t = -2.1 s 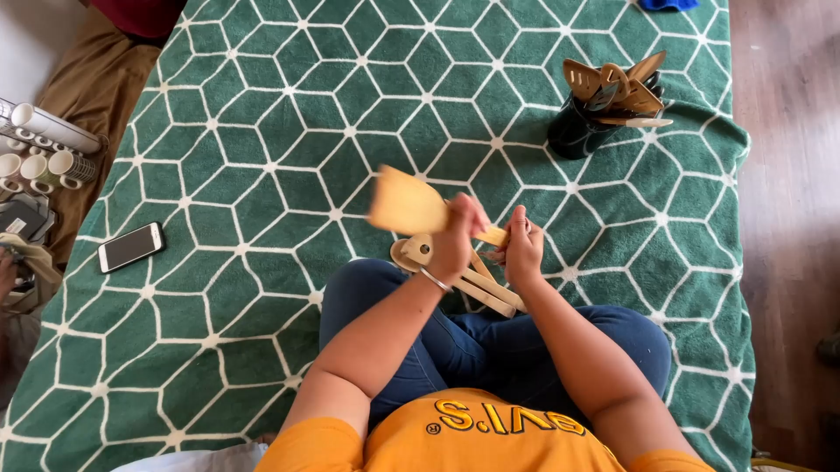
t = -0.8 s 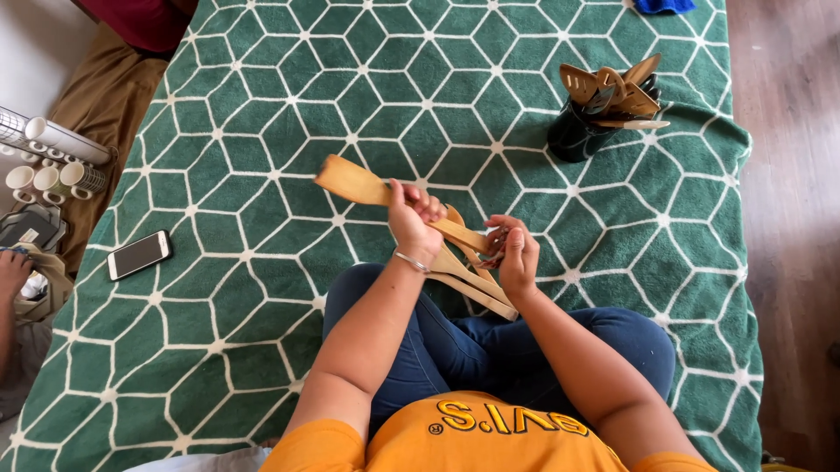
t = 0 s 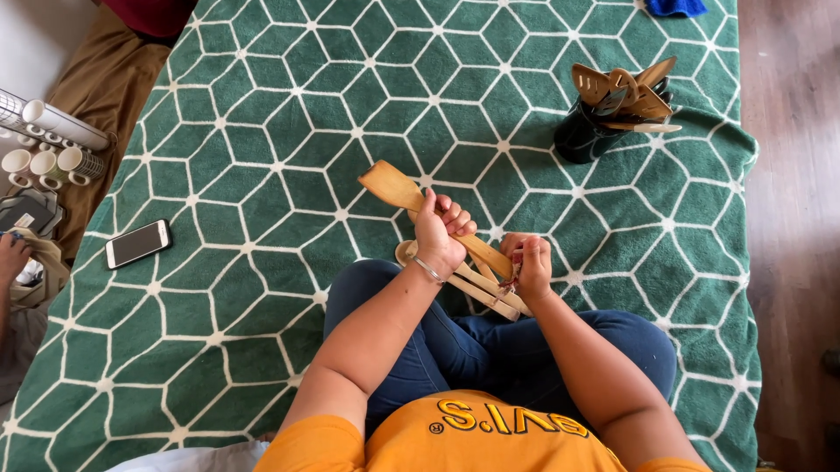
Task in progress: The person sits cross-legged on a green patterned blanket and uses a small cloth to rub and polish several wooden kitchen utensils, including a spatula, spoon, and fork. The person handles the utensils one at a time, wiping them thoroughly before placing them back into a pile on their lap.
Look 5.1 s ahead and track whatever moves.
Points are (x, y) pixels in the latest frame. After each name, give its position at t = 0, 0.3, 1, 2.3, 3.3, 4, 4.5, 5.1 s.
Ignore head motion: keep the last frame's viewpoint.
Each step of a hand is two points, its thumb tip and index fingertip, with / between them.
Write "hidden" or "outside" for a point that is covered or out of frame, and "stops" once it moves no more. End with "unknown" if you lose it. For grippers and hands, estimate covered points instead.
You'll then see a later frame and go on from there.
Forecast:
flat wooden spatula with dark tip: (436, 218) (414, 199) (437, 220) (479, 222) (530, 303) (527, 294) (447, 192) (443, 215)
small red and white cloth: (512, 274) (508, 257) (518, 270) (518, 291) (520, 245) (534, 242) (508, 286) (496, 235)
left hand: (429, 186)/(444, 208) (408, 171)/(428, 195) (434, 192)/(448, 213) (508, 229)/(501, 257) (553, 286)/(544, 294) (549, 273)/(543, 289) (473, 187)/(460, 220) (461, 195)/(467, 231)
right hand: (539, 231)/(509, 264) (535, 207)/(496, 237) (547, 249)/(506, 250) (478, 258)/(479, 277) (532, 226)/(511, 237) (552, 220)/(530, 244) (496, 229)/(474, 253) (513, 209)/(496, 229)

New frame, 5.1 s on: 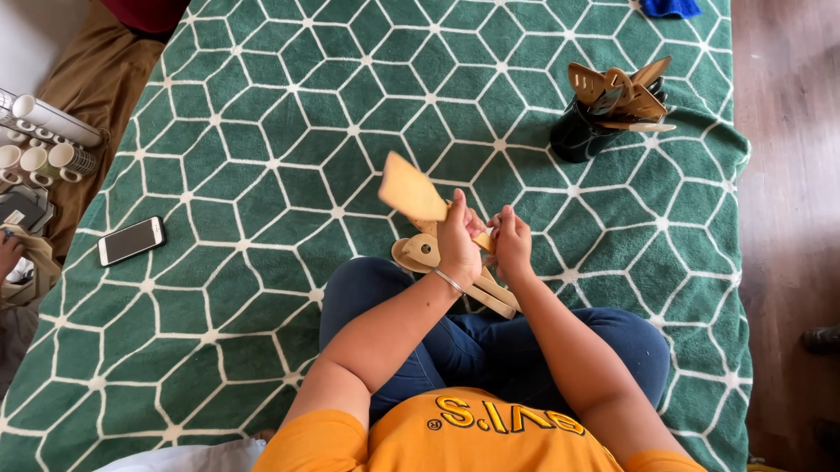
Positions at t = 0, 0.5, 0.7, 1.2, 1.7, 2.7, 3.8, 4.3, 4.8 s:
flat wooden spatula with dark tip: (440, 212) (469, 207) (464, 198) (416, 208) (422, 196) (411, 201) (479, 194) (455, 208) (492, 225)
small red and white cloth: (492, 232) (505, 282) (489, 296) hidden hidden hidden (468, 290) (477, 271) (470, 313)
left hand: (458, 192)/(464, 228) (497, 211)/(478, 237) (485, 215)/(464, 231) (432, 182)/(450, 206) (443, 174)/(449, 205) (435, 184)/(438, 201) (502, 203)/(504, 210) (477, 195)/(471, 229) (514, 256)/(494, 262)
right hand: (509, 207)/(492, 226) (493, 231)/(482, 246) (469, 243)/(457, 274) (497, 212)/(494, 232) (486, 222)/(483, 246) (476, 228)/(475, 236) (474, 238)/(457, 258) (488, 223)/(476, 231) (461, 253)/(444, 283)

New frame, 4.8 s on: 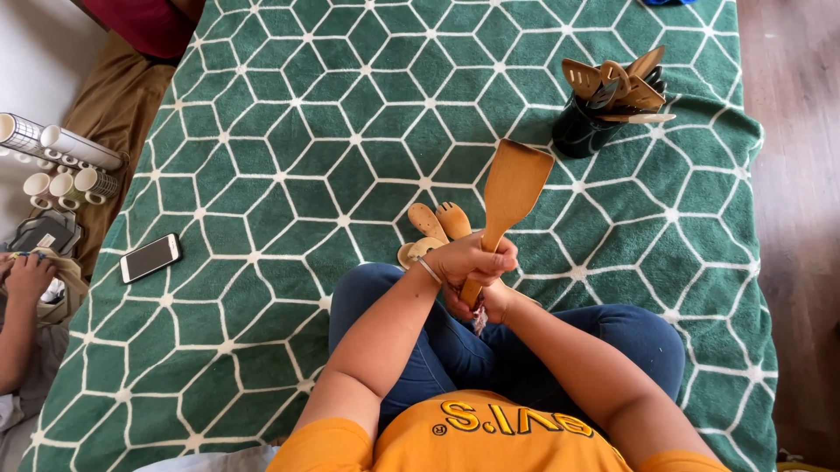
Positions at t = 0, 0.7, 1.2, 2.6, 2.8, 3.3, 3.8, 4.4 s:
flat wooden spatula with dark tip: (496, 226) (451, 208) (503, 218) (541, 318) (525, 291) (489, 213) (430, 197) (449, 218)
small red and white cloth: (479, 315) (480, 274) (479, 305) (496, 253) (508, 242) (486, 304) (490, 290) (495, 275)
left hand: (518, 256)/(498, 263) (477, 193)/(483, 233) (522, 239)/(517, 250) (568, 298)/(537, 309) (550, 267)/(525, 290) (511, 225)/(476, 246) (429, 172)/(426, 179) (408, 174)/(423, 183)
right hand: (467, 255)/(452, 286) (484, 235)/(476, 245) (471, 253)/(467, 275) (518, 236)/(497, 249) (531, 237)/(507, 231) (474, 257)/(463, 282) (482, 232)/(477, 239) (496, 231)/(490, 256)

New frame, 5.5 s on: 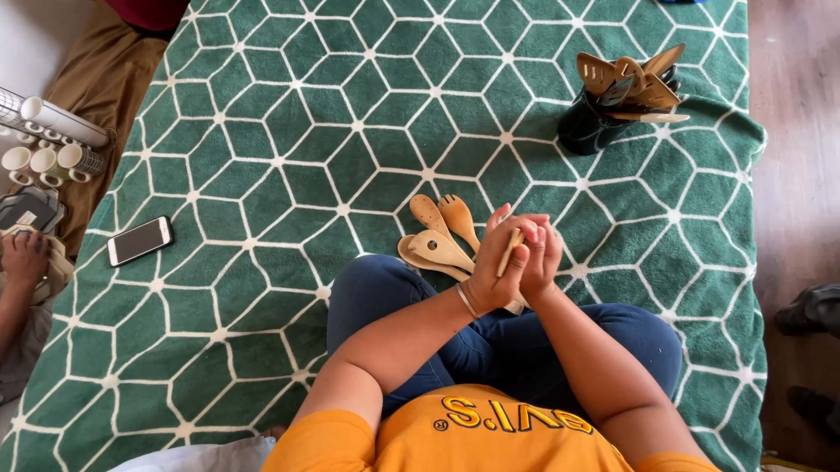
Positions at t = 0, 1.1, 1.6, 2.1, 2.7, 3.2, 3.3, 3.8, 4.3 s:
flat wooden spatula with dark tip: (512, 246) (440, 180) (487, 198) (466, 185) (460, 184) (482, 207) (492, 218) (463, 191) (443, 197)
small red and white cloth: hidden (486, 252) (483, 250) (481, 249) (486, 275) (500, 282) (504, 297) (489, 251) (484, 247)
left hand: (522, 248)/(533, 236) (466, 170)/(452, 175) (515, 203)/(505, 226) (498, 186)/(492, 221) (492, 186)/(489, 193) (509, 199)/(490, 222) (519, 224)/(491, 248) (494, 186)/(483, 191) (468, 178)/(465, 202)
right hand: (539, 229)/(516, 237) (467, 259)/(462, 248) (460, 251)/(467, 243) (459, 257)/(466, 252) (501, 215)/(474, 255) (480, 230)/(475, 245) (473, 249)/(468, 255) (492, 213)/(482, 218) (489, 213)/(477, 232)

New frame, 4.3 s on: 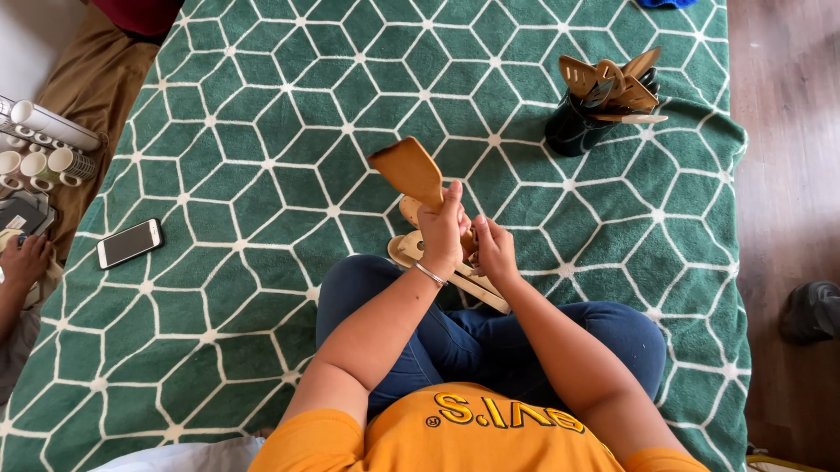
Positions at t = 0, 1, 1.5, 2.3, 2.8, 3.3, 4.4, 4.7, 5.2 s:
flat wooden spatula with dark tip: (433, 201) (476, 197) (439, 197) (467, 209) (465, 206) (415, 198) (475, 299) (485, 292) (470, 295)
small red and white cloth: (474, 249) (469, 290) (472, 259) (488, 277) (471, 293) hidden hidden hidden hidden
left hand: (457, 181)/(454, 205) (494, 194)/(503, 214) (460, 183)/(463, 211) (490, 198)/(470, 231) (495, 211)/(462, 231) (402, 163)/(417, 176) (460, 251)/(488, 259) (479, 264)/(494, 285) (455, 247)/(481, 272)
right hand: (479, 216)/(468, 235) (471, 233)/(465, 250) (479, 222)/(469, 245) (476, 228)/(471, 245) (460, 237)/(457, 266) (462, 233)/(468, 246) (470, 257)/(462, 210) (498, 226)/(483, 210) (467, 251)/(464, 206)

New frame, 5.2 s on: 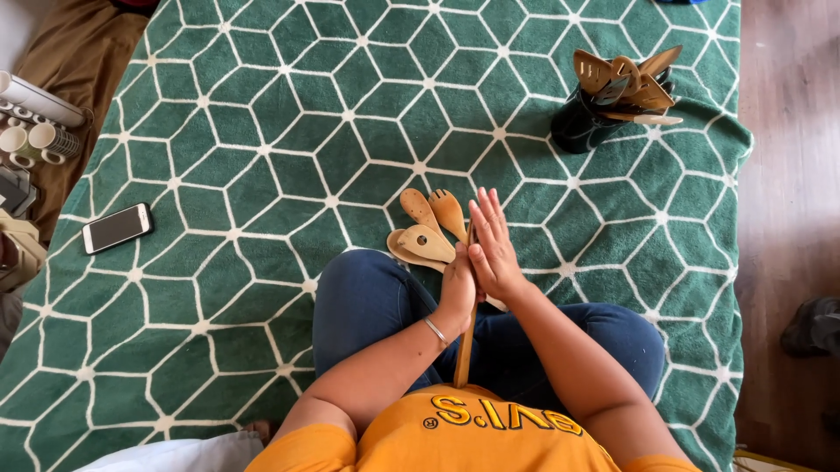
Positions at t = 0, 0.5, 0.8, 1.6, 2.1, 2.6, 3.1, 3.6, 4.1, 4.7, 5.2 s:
flat wooden spatula with dark tip: (471, 291) (485, 284) (488, 281) (480, 283) (504, 283) (489, 291) (498, 285) (497, 271) (516, 278) (496, 272) (503, 279)
small red and white cloth: hidden hidden (511, 213) hidden hidden hidden hidden (520, 251) (570, 202) (498, 235) hidden
left hand: (457, 242)/(483, 269) (489, 259)/(504, 281) (490, 256)/(506, 283) (490, 277)/(491, 267) (510, 294)/(510, 289) (497, 279)/(502, 282) (505, 286)/(503, 288) (496, 260)/(511, 285) (518, 283)/(516, 285) (493, 267)/(499, 279) (517, 306)/(505, 295)
right hand: (472, 247)/(469, 202) (497, 202)/(494, 219) (523, 191)/(507, 207) (484, 220)/(475, 188) (548, 190)/(525, 204) (476, 221)/(463, 203) (532, 184)/(519, 215) (525, 194)/(481, 188) (593, 181)/(564, 195) (509, 211)/(521, 186) (540, 185)/(524, 209)

